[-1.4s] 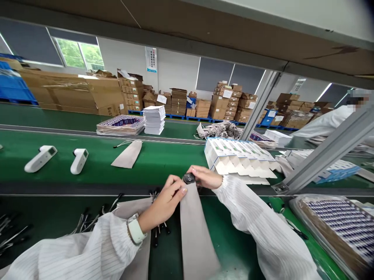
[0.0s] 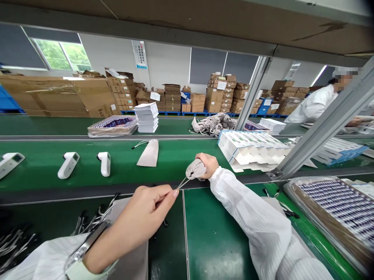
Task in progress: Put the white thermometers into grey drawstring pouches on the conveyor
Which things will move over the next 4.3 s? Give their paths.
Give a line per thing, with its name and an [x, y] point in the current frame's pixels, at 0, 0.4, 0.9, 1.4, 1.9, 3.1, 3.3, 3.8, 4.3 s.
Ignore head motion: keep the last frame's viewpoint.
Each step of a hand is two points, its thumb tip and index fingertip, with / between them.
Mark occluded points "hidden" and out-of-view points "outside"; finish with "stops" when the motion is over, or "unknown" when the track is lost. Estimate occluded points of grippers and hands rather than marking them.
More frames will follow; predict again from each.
white thermometer: [105, 163] [105, 163] [105, 163] [124, 163] [186, 151] hidden hidden hidden hidden
white thermometer: [68, 165] [68, 165] [68, 165] [68, 165] [68, 165] [68, 165] [68, 165] [68, 165] [155, 159]
grey drawstring pouch: [196, 169] [211, 161] [252, 158] stops
grey drawstring pouch: hidden hidden [166, 235] [146, 232] [189, 228] [173, 205] [202, 149] [187, 153] [229, 155]
grey drawstring pouch: hidden hidden hidden hidden hidden [211, 233] [211, 233] [188, 228] [182, 226]
left hand: [177, 190]/[160, 208] [131, 227]/[144, 203] [183, 202]/[183, 185] [169, 194]/[171, 197] [181, 189]/[177, 194] [170, 169]/[175, 166] [187, 190]/[186, 175] [172, 197]/[182, 188] [176, 190]/[174, 196]
right hand: [190, 173]/[193, 162] [210, 160]/[216, 155] [163, 164]/[162, 153] [136, 166]/[135, 162] [186, 160]/[193, 132] [166, 181]/[168, 160] [209, 137]/[221, 128] [187, 158]/[190, 146] [165, 161]/[166, 147]

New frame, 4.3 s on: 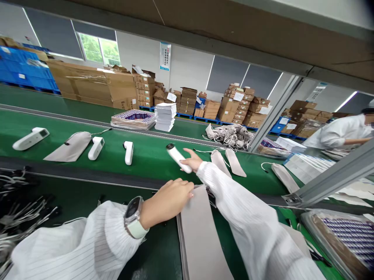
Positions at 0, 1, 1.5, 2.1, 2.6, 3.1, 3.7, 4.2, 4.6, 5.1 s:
white thermometer: [129, 152] [129, 152] [129, 152] [129, 152] [177, 153] hidden hidden hidden hidden hidden
white thermometer: [96, 148] [96, 148] [96, 148] [96, 148] [96, 148] [96, 148] [96, 148] [96, 148] [96, 148] [203, 163]
grey drawstring pouch: [202, 233] [199, 226] [228, 220] [223, 168] [259, 173] stops
grey drawstring pouch: hidden [209, 247] [209, 247] [209, 247] [200, 236] [206, 225] [225, 214] [232, 167] [229, 168] [229, 168]
grey drawstring pouch: hidden hidden hidden hidden hidden hidden [237, 254] [237, 254] [205, 237] [204, 230]
left hand: [192, 193]/[189, 199] [193, 171]/[192, 176] [191, 167]/[195, 180] [191, 216]/[201, 205] [185, 197]/[186, 201] [196, 180]/[191, 185] [194, 176]/[189, 197] [195, 201]/[195, 196] [185, 199]/[192, 197] [193, 197]/[192, 203]
right hand: [180, 162]/[183, 148] [196, 167]/[199, 188] [197, 180]/[186, 178] [224, 163]/[232, 157] [169, 165]/[173, 153] [205, 161]/[207, 145] [220, 151]/[214, 158] [228, 152]/[239, 148] [195, 163]/[198, 155] [200, 159]/[209, 144]

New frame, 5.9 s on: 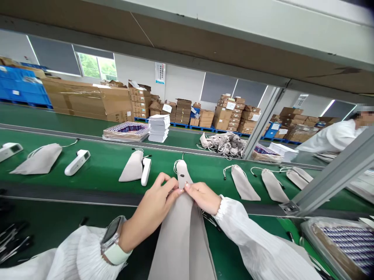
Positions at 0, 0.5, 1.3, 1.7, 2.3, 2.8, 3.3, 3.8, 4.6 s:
white thermometer: [146, 171] [146, 171] [168, 168] [197, 166] [205, 181] hidden hidden hidden hidden
white thermometer: [77, 163] [77, 163] [77, 163] [77, 163] [77, 163] [77, 163] [77, 163] [77, 163] [161, 168]
grey drawstring pouch: [174, 237] [184, 232] [267, 189] stops
grey drawstring pouch: [200, 249] [200, 249] [188, 245] [192, 240] [203, 245] [168, 242] [203, 230] [229, 181] [276, 191]
grey drawstring pouch: hidden hidden hidden hidden hidden [199, 251] [199, 251] [199, 251] [189, 260]
left hand: [180, 188]/[177, 193] [179, 196]/[185, 199] [179, 223]/[188, 224] [187, 211]/[183, 218] [194, 214]/[194, 224] [183, 191]/[183, 198] [182, 200]/[174, 225] [206, 272]/[212, 259] [183, 215]/[181, 222]
right hand: [188, 181]/[189, 198] [177, 210]/[174, 196] [163, 183]/[164, 172] [195, 174]/[198, 161] [207, 166]/[213, 154] [186, 188]/[188, 202] [213, 166]/[207, 169] [227, 163]/[237, 155] [167, 176]/[168, 165]

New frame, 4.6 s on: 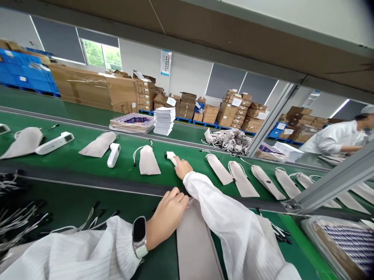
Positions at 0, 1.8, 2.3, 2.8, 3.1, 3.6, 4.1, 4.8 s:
white thermometer: [113, 155] [113, 155] [113, 155] [168, 160] [182, 160] [221, 167] hidden hidden
grey drawstring pouch: [196, 245] hidden [223, 175] [303, 183] stops
grey drawstring pouch: hidden [219, 258] [219, 258] [198, 255] [196, 249] [221, 249] [194, 230] [213, 167]
left hand: [189, 206]/[186, 211] [177, 170]/[182, 183] [197, 233]/[203, 232] [186, 207]/[188, 202] [187, 206]/[185, 209] [194, 197]/[188, 201] [183, 177]/[181, 176] [200, 219]/[208, 206]

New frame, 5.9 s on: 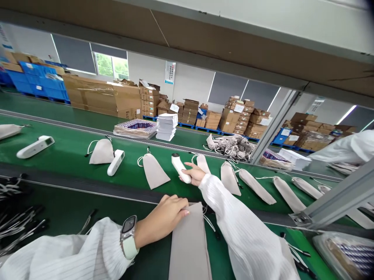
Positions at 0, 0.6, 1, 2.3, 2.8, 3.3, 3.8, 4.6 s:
white thermometer: [181, 168] [204, 176] hidden hidden hidden hidden hidden hidden
white thermometer: [116, 163] [116, 163] [116, 163] [159, 163] [203, 173] hidden hidden hidden
grey drawstring pouch: [190, 245] [180, 242] [163, 232] [285, 196] stops
grey drawstring pouch: hidden hidden [187, 260] hidden [192, 269] [159, 237] [197, 238] [218, 174]
grey drawstring pouch: hidden hidden hidden hidden hidden [183, 268] [183, 268] outside
left hand: [188, 210]/[185, 218] [185, 195]/[186, 200] [180, 185]/[178, 191] unknown
right hand: [181, 172]/[183, 163] [194, 171]/[196, 159] [196, 172]/[192, 174] [151, 177]/[156, 168] [198, 164]/[207, 147] [196, 177]/[192, 181] [184, 204]/[184, 183] [212, 177]/[213, 169]

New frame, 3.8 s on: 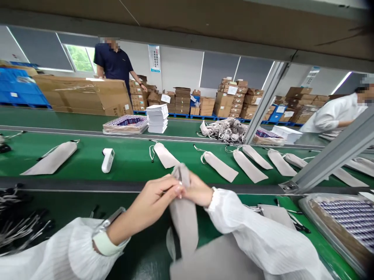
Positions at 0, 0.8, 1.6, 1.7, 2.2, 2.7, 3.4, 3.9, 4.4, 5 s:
white thermometer: [108, 160] [108, 160] [127, 159] [126, 158] [197, 169] [186, 175] [172, 190] hidden hidden hidden
grey drawstring pouch: [185, 214] [210, 157] [232, 168] [232, 168] [232, 168] [232, 168] [232, 168] [232, 168] [232, 168] hidden
grey drawstring pouch: [213, 261] [216, 269] [171, 249] [160, 248] [172, 237] [186, 238] [160, 239] [144, 245] [197, 228] [216, 165]
left hand: [180, 183]/[182, 195] [191, 261]/[205, 257] [172, 212]/[177, 201] [177, 211]/[187, 190] [173, 198]/[180, 197] [185, 198]/[185, 205] [176, 183]/[177, 187] [175, 181]/[176, 188] [172, 179]/[172, 196] unknown
right hand: [175, 188]/[176, 170] [205, 162]/[206, 153] [128, 168]/[134, 156] [142, 168]/[140, 154] [198, 165]/[204, 151] [192, 161]/[197, 155] [183, 172]/[172, 185] [181, 182]/[172, 191] [185, 190]/[180, 178] [212, 168]/[217, 160]

